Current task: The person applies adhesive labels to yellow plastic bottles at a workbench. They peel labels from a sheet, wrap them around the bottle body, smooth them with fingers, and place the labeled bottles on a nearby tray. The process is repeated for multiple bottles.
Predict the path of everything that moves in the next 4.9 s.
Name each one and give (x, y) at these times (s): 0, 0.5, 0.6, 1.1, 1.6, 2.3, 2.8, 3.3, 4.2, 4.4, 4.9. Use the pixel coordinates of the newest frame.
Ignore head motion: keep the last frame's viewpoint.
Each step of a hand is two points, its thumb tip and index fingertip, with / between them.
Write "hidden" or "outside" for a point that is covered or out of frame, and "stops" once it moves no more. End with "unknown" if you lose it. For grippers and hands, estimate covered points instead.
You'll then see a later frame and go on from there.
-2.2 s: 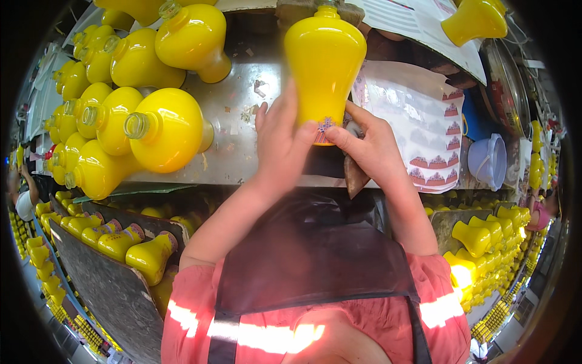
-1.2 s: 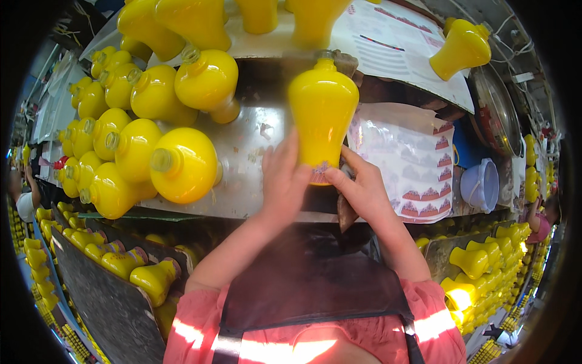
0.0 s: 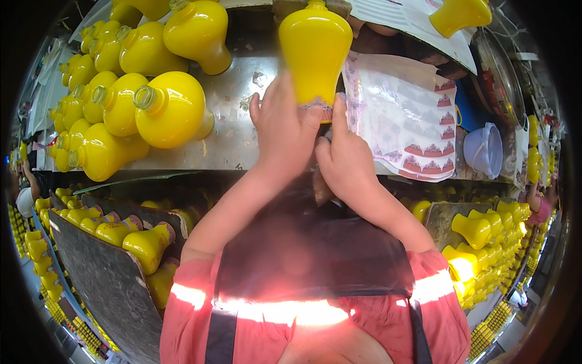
flat brown scraper: (321, 187) (320, 188) (323, 188) (341, 158) (338, 155) (310, 101) (350, 110) (329, 187) (331, 161) (332, 162) (336, 163)
left hand: (316, 110)/(287, 71) (317, 113)/(291, 72) (316, 112)/(291, 73) (306, 102)/(289, 72) (303, 100)/(289, 72) (293, 103)/(289, 70) (284, 119)/(282, 87) (296, 134)/(290, 100) (308, 132)/(290, 94) (309, 130)/(293, 95) (314, 124)/(299, 91)
right hand: (324, 141)/(342, 100) (324, 146)/(345, 103) (327, 139)/(343, 100) (328, 105)/(325, 83) (328, 104)/(322, 89) (328, 102)/(319, 81) (357, 96)/(347, 76) (326, 141)/(349, 93) (319, 114)/(351, 66) (323, 112)/(349, 68) (320, 107)/(338, 70)

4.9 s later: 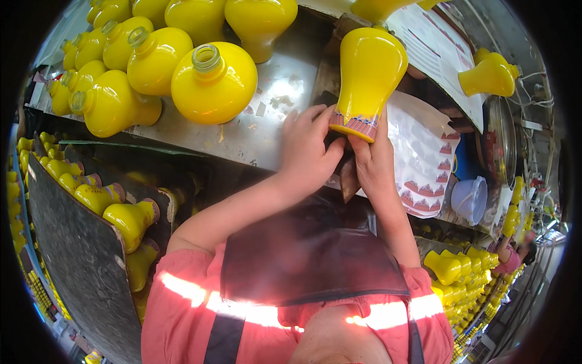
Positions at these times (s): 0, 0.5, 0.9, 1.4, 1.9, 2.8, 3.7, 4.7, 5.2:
yellow vase-shaped bottle: (370, 76) (369, 77) (362, 76) (360, 81) stops
flat brown scraper: (349, 182) (356, 180) (368, 176) (371, 181) (365, 183) (356, 180) stops
left hand: (338, 141)/(334, 107) (326, 139)/(329, 99) (345, 132)/(353, 85) (339, 138)/(337, 85) (339, 130)/(327, 81) (342, 117)/(329, 73) (336, 119)/(328, 79) (334, 116)/(329, 75) (337, 115)/(330, 74)
right hand: (350, 127)/(373, 98) (350, 135)/(383, 98) (367, 131)/(395, 99) (372, 131)/(363, 130) (360, 134)/(360, 136) (354, 132)/(367, 105) (354, 127)/(361, 102) stops

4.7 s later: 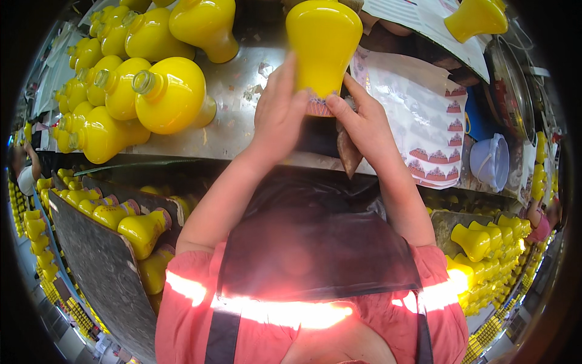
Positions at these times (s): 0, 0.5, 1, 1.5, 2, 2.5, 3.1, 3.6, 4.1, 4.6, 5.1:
flat brown scraper: (348, 153) (347, 152) (344, 149) (347, 148) (342, 147) (342, 147) (350, 150) (347, 144) (339, 134) (347, 149) (346, 151)
left hand: (303, 94)/(290, 54) (306, 92)/(290, 53) (305, 91)/(290, 53) (311, 95)/(291, 55) (310, 96)/(291, 53) (310, 93)/(292, 52) (321, 106)/(293, 55) (322, 104)/(292, 56) (322, 108)/(294, 58) (310, 106)/(294, 63) (314, 106)/(293, 63)
right hand: (329, 98)/(337, 71) (329, 97)/(336, 72) (332, 93)/(334, 70) (330, 94)/(332, 68) (330, 91)/(331, 71) (330, 90)/(331, 71) (331, 97)/(331, 69) (324, 97)/(353, 53) (324, 83)/(360, 43) (331, 100)/(351, 57) (328, 101)/(352, 57)

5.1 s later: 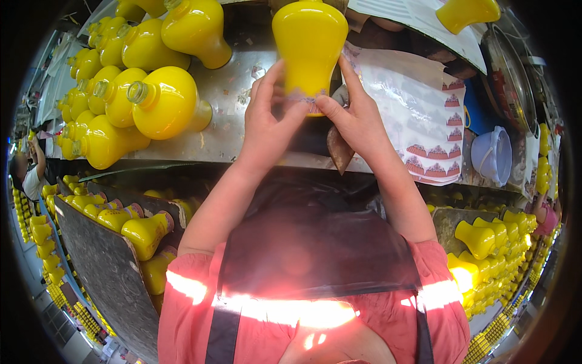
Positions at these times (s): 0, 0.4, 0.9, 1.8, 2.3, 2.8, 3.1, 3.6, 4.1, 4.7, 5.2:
flat brown scraper: (339, 149) (355, 89) (316, 65) (339, 157) (339, 154) (352, 126) (333, 79) (321, 68) (318, 70) (329, 125) (328, 128)
left hand: (305, 106)/(284, 65) (313, 111)/(284, 63) (314, 114)/(285, 63) (305, 98)/(279, 59) (308, 103)/(278, 60) (313, 108)/(278, 61) (317, 115)/(281, 60) (319, 118)/(296, 64) (316, 114)/(291, 62) (313, 117)/(298, 62) (301, 110)/(295, 58)
right hand: (319, 101)/(342, 55) (355, 85)/(353, 71) (330, 81)/(321, 63) (314, 100)/(319, 77) (324, 92)/(320, 74) (349, 76)/(335, 80) (339, 85)/(346, 64) (337, 86)/(324, 63) (328, 92)/(318, 69) (344, 106)/(352, 89) (339, 118)/(345, 104)

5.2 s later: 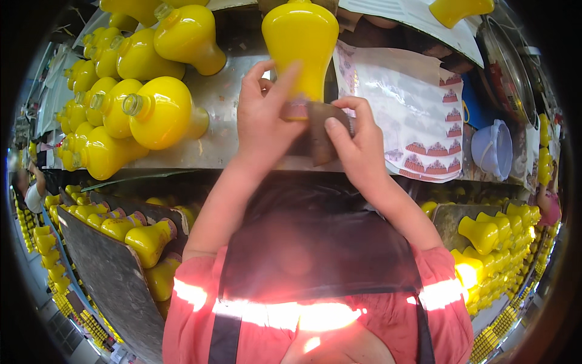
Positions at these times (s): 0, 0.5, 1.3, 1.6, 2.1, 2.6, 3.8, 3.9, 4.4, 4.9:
flat brown scraper: (325, 130) (342, 118) (323, 128) (311, 133) (339, 100) (322, 89) (316, 131) (327, 125) (319, 92) (312, 80)
left hand: (297, 113)/(288, 62) (300, 117)/(286, 60) (303, 117)/(296, 64) (302, 109)/(288, 60) (297, 107)/(273, 58) (310, 115)/(285, 54) (303, 111)/(285, 56) (304, 114)/(285, 56) (311, 111)/(292, 57) (311, 113)/(285, 55)
right hand: (335, 120)/(341, 105) (342, 111)/(345, 94) (330, 114)/(336, 100) (329, 118)/(333, 101) (335, 94)/(337, 78) (327, 96)/(324, 78) (329, 115)/(332, 103) (333, 111)/(337, 99) (323, 95)/(322, 77) (320, 88)/(310, 73)

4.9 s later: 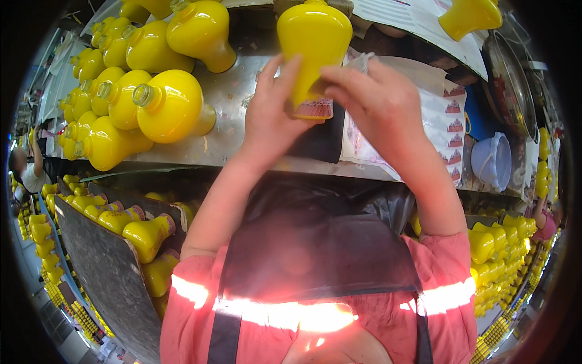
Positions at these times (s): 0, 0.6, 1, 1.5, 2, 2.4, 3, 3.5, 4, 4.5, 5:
flat brown scraper: (324, 84) (329, 84) (347, 82) (337, 101) (356, 102) (312, 125) (311, 126) (327, 77) (312, 97) (335, 101) hidden
left hand: (318, 116)/(297, 57) (308, 119)/(280, 59) (303, 110)/(278, 61) (296, 102)/(283, 63) (311, 114)/(284, 64) (304, 117)/(289, 72) (311, 114)/(289, 65) (313, 117)/(292, 68) (320, 124)/(297, 64) (297, 91)/(281, 50) (284, 70)/(281, 42)
right hand: (331, 93)/(323, 77) (340, 88)/(340, 67) (351, 79)/(352, 55) (337, 113)/(352, 103) (344, 121)/(349, 112) (334, 130)/(331, 120) (331, 128)/(329, 119) (333, 92)/(328, 74) (324, 102)/(318, 80) (341, 115)/(336, 99) (300, 131)/(297, 121)

